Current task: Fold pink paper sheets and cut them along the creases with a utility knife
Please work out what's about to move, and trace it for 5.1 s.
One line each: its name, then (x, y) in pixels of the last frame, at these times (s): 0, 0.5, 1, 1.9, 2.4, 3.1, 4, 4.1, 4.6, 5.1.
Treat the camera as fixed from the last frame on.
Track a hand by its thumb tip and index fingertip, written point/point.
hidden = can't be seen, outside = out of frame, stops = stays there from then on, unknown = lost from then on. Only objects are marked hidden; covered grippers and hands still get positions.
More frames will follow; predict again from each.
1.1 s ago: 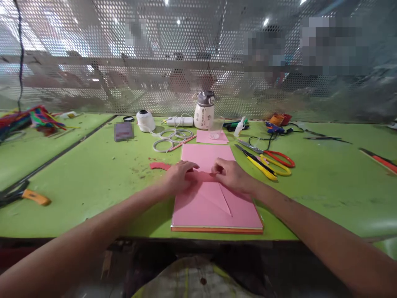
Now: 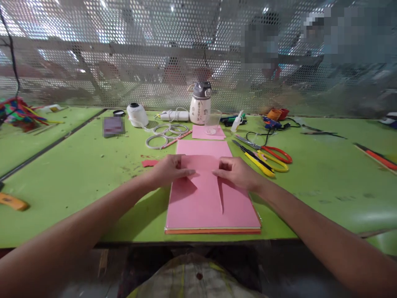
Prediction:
folded pink paper sheet: (205, 177) (204, 166) (203, 167) (206, 170) (205, 165) (205, 178) (203, 173) (203, 172) (200, 171) (204, 172)
left hand: (197, 172)/(189, 172) (205, 164)/(198, 172) (201, 161)/(193, 174) (198, 157)/(192, 170) (191, 154)/(188, 162) (190, 190)/(196, 191) (187, 195)/(188, 198) (187, 197)/(187, 199) (184, 199)/(192, 197) (187, 196)/(193, 196)
right hand: (211, 173)/(218, 175) (222, 153)/(222, 169) (211, 168)/(219, 179) (211, 169)/(219, 183) (213, 167)/(222, 176) (205, 179)/(223, 174) (188, 217)/(185, 193) (188, 223)/(188, 190) (204, 230)/(199, 188) (240, 222)/(235, 184)

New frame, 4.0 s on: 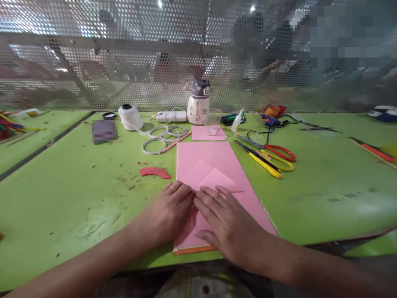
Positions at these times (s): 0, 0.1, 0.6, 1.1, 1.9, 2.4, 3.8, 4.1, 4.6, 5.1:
folded pink paper sheet: (210, 179) (209, 178) (205, 177) (210, 178) (210, 177) (212, 174) (204, 175) (204, 166) (215, 184) (212, 185)
left hand: (194, 206)/(195, 209) (193, 208)/(194, 209) (191, 210)/(199, 207) (195, 207)/(200, 205) (213, 218)/(203, 202) (214, 195)/(216, 194) (209, 223)/(217, 223) (189, 181)/(182, 175) (197, 183)/(197, 191) (197, 194)/(189, 205)
right hand: (198, 232)/(191, 204) (198, 238)/(194, 200) (217, 246)/(206, 197) (254, 231)/(245, 190) (228, 223)/(218, 195) (226, 212)/(219, 193) (206, 171)/(192, 156) (210, 165)/(202, 156) (233, 180)/(226, 184) (224, 190)/(237, 199)

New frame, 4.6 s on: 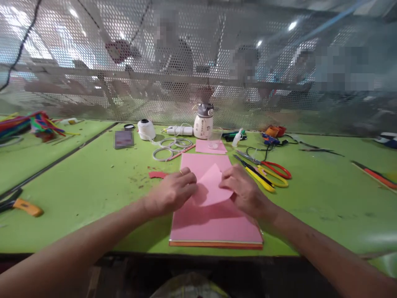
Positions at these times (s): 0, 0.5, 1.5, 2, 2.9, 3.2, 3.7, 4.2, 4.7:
folded pink paper sheet: (210, 189) (208, 191) (203, 188) (201, 189) (207, 189) (210, 190) (209, 190) (208, 189) (206, 190)
left hand: (194, 186)/(194, 194) (195, 197)/(187, 206) (189, 187)/(191, 179) (190, 207)/(193, 204) (192, 210)/(200, 208) (191, 210)/(204, 207) (192, 210)/(202, 207) (192, 214)/(198, 210) (191, 219)/(192, 212)
right hand: (224, 186)/(218, 190) (218, 197)/(229, 206) (217, 188)/(225, 193) (213, 188)/(224, 193) (228, 182)/(219, 178) (225, 194)/(214, 194) (231, 202)/(213, 195) (225, 209)/(204, 200) (241, 209)/(219, 199)

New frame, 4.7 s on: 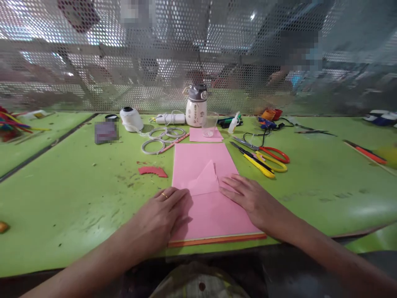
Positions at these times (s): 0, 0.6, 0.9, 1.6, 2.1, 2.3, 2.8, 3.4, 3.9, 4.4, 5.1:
folded pink paper sheet: (203, 182) (205, 184) (210, 182) (212, 188) (211, 193) (212, 194) (212, 193) (213, 194) stops
yellow and black utility knife: (257, 163) (257, 163) (257, 163) (261, 161) (249, 182) (246, 188) (252, 199) (252, 198) (252, 205) (252, 207) (246, 217)
left hand: (190, 216)/(190, 207) (190, 203)/(190, 202) (203, 186)/(209, 181) (211, 186)/(209, 187) (215, 194)/(211, 187) (216, 196)/(209, 188) (216, 189)/(208, 189) (215, 191)/(208, 191) (215, 189)/(209, 190) stops
right hand: (242, 198)/(218, 190) (235, 179)/(223, 175) (261, 159)/(259, 162) (263, 167)/(260, 159) (253, 189)/(240, 181) (250, 193)/(236, 183) (254, 204)/(239, 194) (251, 199)/(236, 189) (253, 207)/(238, 197) (254, 209)/(238, 199) (250, 216)/(234, 204)

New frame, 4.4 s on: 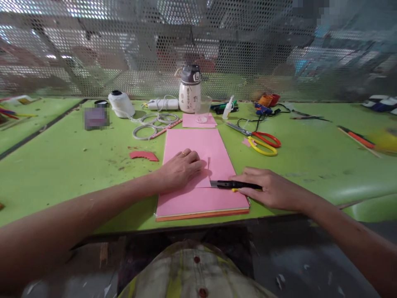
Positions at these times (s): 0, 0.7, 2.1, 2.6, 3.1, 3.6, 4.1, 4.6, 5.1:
folded pink paper sheet: (202, 177) (202, 179) (213, 175) (213, 175) (213, 177) (209, 180) (214, 176) stops
yellow and black utility knife: (235, 185) (229, 192) (244, 188) (237, 188) (236, 190) stops
left hand: (205, 173)/(201, 171) (205, 172)/(200, 171) (209, 171)/(208, 171) (210, 170)/(208, 171) (211, 169)/(208, 171) (205, 208)/(210, 168) (202, 196)/(211, 188) (202, 197)/(207, 190) (207, 192)/(205, 192)

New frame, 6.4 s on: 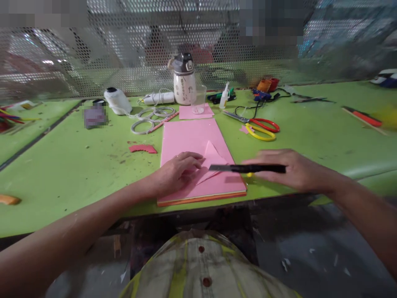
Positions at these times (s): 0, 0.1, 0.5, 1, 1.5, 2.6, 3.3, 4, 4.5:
folded pink paper sheet: (211, 160) (212, 164) (212, 161) (205, 162) (203, 149) (190, 147) (188, 150) (191, 151) (192, 150)
yellow and black utility knife: (248, 168) (253, 144) (242, 133) (255, 139) stops
small pink paper strip: hidden hidden hidden (195, 107) (238, 126) stops
left hand: (201, 172)/(203, 170) (201, 170)/(205, 165) (204, 178)/(198, 170) (193, 114)/(191, 115) (204, 141)/(201, 139) (184, 151)/(179, 154) (179, 157)/(184, 162) (178, 150)/(178, 138) (176, 151)/(178, 141)
right hand: (253, 171)/(239, 163) (255, 151)/(245, 143) (234, 139)/(229, 130) (211, 148)/(199, 136) (211, 137)/(205, 123) (205, 152)/(199, 155) (200, 153)/(197, 158) (204, 149)/(200, 134) (205, 150)/(199, 136)

